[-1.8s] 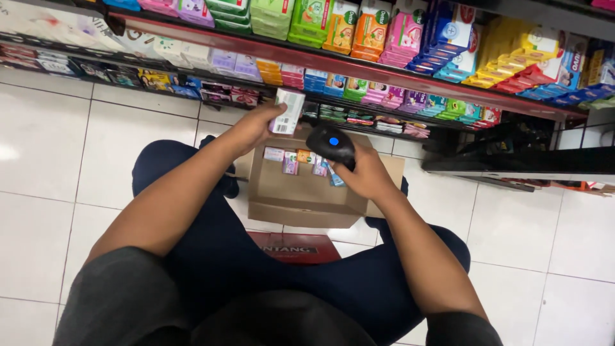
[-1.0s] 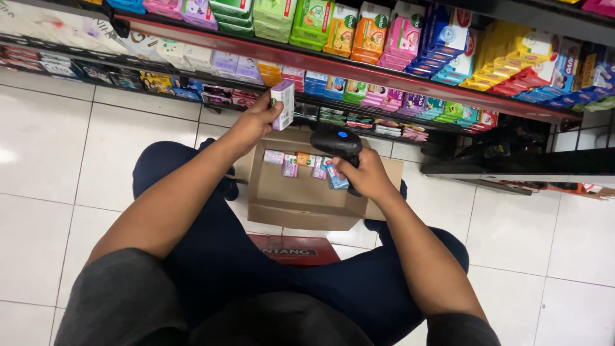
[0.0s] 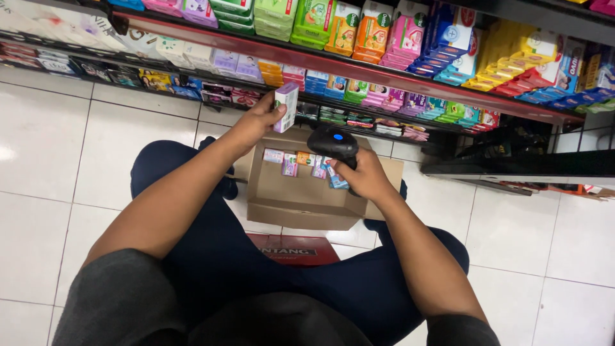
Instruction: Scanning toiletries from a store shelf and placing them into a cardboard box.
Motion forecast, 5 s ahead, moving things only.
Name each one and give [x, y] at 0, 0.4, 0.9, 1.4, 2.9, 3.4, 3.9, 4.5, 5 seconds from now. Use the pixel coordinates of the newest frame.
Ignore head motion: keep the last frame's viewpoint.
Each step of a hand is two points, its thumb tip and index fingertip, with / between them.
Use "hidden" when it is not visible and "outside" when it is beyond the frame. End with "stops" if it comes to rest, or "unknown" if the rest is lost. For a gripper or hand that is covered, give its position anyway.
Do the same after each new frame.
black handheld barcode scanner: [334, 143] [331, 145] [328, 145] [325, 148] [320, 153] [320, 152] [330, 145] [325, 147] [334, 141]
lilac and white soap box: [285, 107] [291, 112] [291, 114] [292, 116] [294, 119] [294, 119] [285, 114] [283, 105] [281, 102]
left hand: [285, 106]/[290, 91] [290, 112]/[292, 94] [290, 114]/[294, 97] [291, 115]/[295, 100] [294, 118]/[299, 104] [294, 117]/[301, 106] [281, 121]/[289, 100] [281, 111]/[285, 93] [277, 114]/[283, 87]
right hand: [332, 164]/[333, 161] [330, 164]/[332, 161] [327, 165]/[327, 155] [327, 168]/[327, 155] [320, 171]/[320, 156] [320, 172]/[320, 155] [331, 165]/[334, 140] [327, 168]/[328, 151] [331, 161]/[330, 157]

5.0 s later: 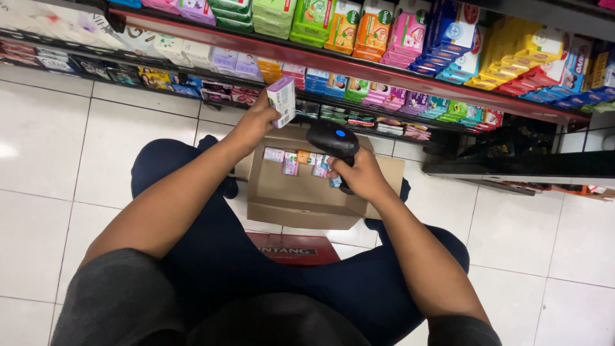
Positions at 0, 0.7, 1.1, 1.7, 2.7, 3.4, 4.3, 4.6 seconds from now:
black handheld barcode scanner: [334, 140] [334, 141] [334, 141] [332, 142] [321, 149] stops
lilac and white soap box: [282, 102] [282, 104] [283, 103] [284, 105] [286, 110] [286, 114] stops
left hand: [278, 114]/[283, 87] [277, 116]/[284, 88] [277, 115]/[287, 89] [278, 115]/[289, 91] [285, 113]/[292, 93] [288, 111]/[294, 103] [283, 99]/[293, 102] [281, 97]/[293, 107]
right hand: [331, 161]/[330, 157] [331, 161]/[331, 158] [331, 162]/[332, 160] [330, 162]/[332, 156] [323, 168]/[322, 151] stops

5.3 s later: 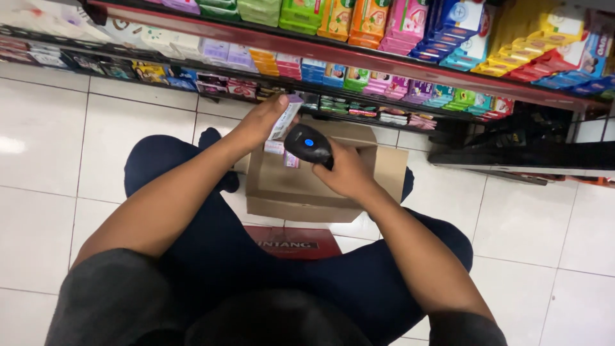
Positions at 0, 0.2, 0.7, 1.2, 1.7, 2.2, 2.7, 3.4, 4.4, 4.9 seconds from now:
black handheld barcode scanner: [309, 146] [308, 149] [313, 145] [313, 145] [309, 160] [307, 167] [301, 172] [339, 158] [350, 180] [356, 191]
lilac and white soap box: [286, 116] [287, 118] [284, 115] [285, 117] [287, 133] [287, 138] [292, 146] [335, 183] [331, 181] [334, 167]
left hand: [281, 96]/[295, 113] [283, 97]/[293, 114] [277, 91]/[297, 115] [277, 91]/[296, 118] [287, 110]/[295, 129] [290, 117]/[292, 134] [293, 152]/[288, 136] [310, 199]/[302, 195] [324, 203]/[324, 195] [323, 181]/[324, 178]
right hand: [315, 165]/[316, 141] [314, 168]/[314, 141] [316, 165]/[319, 140] [317, 166]/[319, 138] [323, 169]/[317, 150] [322, 175]/[313, 158] [321, 183]/[308, 160] [348, 175]/[348, 151] [390, 305]/[378, 298] [362, 212]/[354, 176]

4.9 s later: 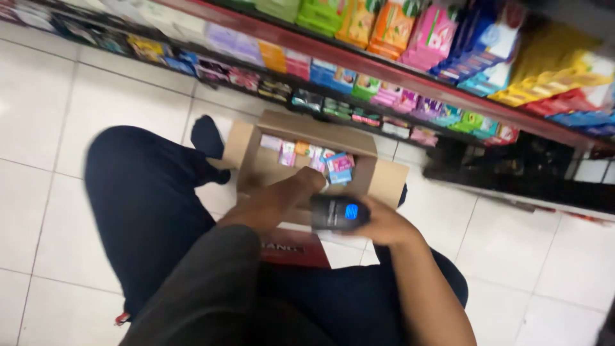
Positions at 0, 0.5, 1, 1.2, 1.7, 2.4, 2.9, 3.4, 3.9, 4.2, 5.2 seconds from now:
black handheld barcode scanner: [339, 212] [365, 164] [344, 180] [337, 182] [336, 187] [340, 177] [369, 156] [369, 156] [364, 160] [364, 161] [358, 162]
lilac and white soap box: [322, 181] [285, 167] [297, 146] [299, 157] [305, 158] [310, 145] [322, 138] [318, 137] [218, 52] [192, 13] outside
left hand: [311, 189]/[312, 185] [299, 159]/[292, 127] [304, 131]/[301, 116] [307, 148]/[303, 134] [312, 151]/[302, 137] [313, 140]/[308, 131] [320, 115]/[337, 125] [315, 161]/[327, 122] [239, 92]/[231, 50] [201, 44]/[208, 31] [204, 27]/[216, 44]
right hand: [343, 236]/[339, 197] [354, 187]/[357, 172] [362, 199]/[352, 169] [359, 198]/[346, 171] [353, 191]/[338, 174] [356, 189]/[345, 170] [366, 174]/[371, 153] [365, 175]/[369, 156] [358, 174]/[365, 147] [358, 177]/[366, 149] [356, 179]/[361, 157]

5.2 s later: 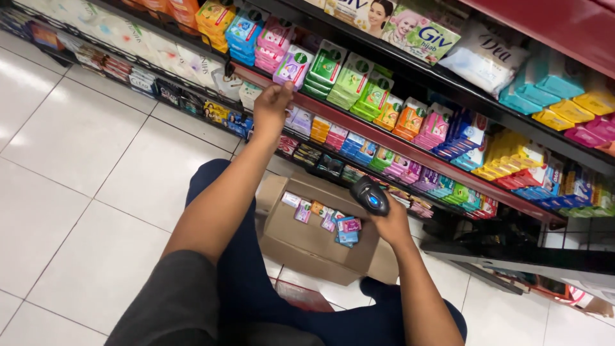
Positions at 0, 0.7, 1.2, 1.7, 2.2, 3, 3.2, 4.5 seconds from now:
black handheld barcode scanner: [370, 196] [366, 197] [364, 199] [364, 200] [364, 200] [365, 201] [367, 201] [333, 248]
left hand: [290, 84]/[291, 96] [297, 89]/[299, 87] [297, 90]/[299, 86] [297, 90]/[298, 86] [296, 90]/[297, 85] [267, 76]/[278, 45] [274, 81]/[281, 46] [343, 231]/[343, 224]
right hand: [368, 210]/[373, 193] [365, 214]/[368, 192] [363, 215]/[367, 192] [361, 216]/[366, 193] [361, 215]/[365, 192] [368, 217]/[369, 195] [369, 217]/[372, 194] [352, 254]/[344, 250]

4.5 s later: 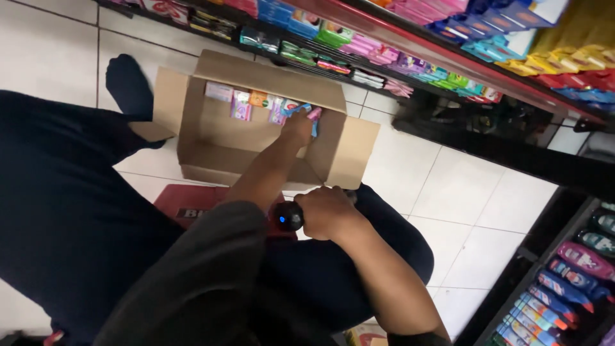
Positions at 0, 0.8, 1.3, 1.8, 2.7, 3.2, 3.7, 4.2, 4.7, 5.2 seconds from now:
black handheld barcode scanner: [289, 216] [321, 191] [309, 194] [318, 184] [321, 181] [315, 187] [296, 201] [298, 174] [293, 164] [294, 169]
bright pink soap packet: [313, 114] [271, 131] [270, 111] [272, 120] [274, 126] [275, 131] [301, 154] [349, 138] [416, 105] [411, 93]
left hand: [308, 136]/[307, 125] [255, 153]/[255, 126] [266, 126]/[274, 104] [267, 106]/[284, 104] [273, 113]/[287, 114] [285, 133]/[287, 116] [298, 163]/[304, 140] [302, 167]/[292, 152] [294, 158]/[283, 147] [296, 164]/[288, 156]
right hand: [315, 224]/[306, 214] [342, 212]/[327, 188] [325, 210]/[320, 179] [324, 205]/[330, 180] [323, 205]/[333, 180] [319, 205]/[324, 179] [297, 218]/[295, 181] [331, 197]/[332, 156] [409, 128]/[430, 124] [409, 114]/[423, 106]

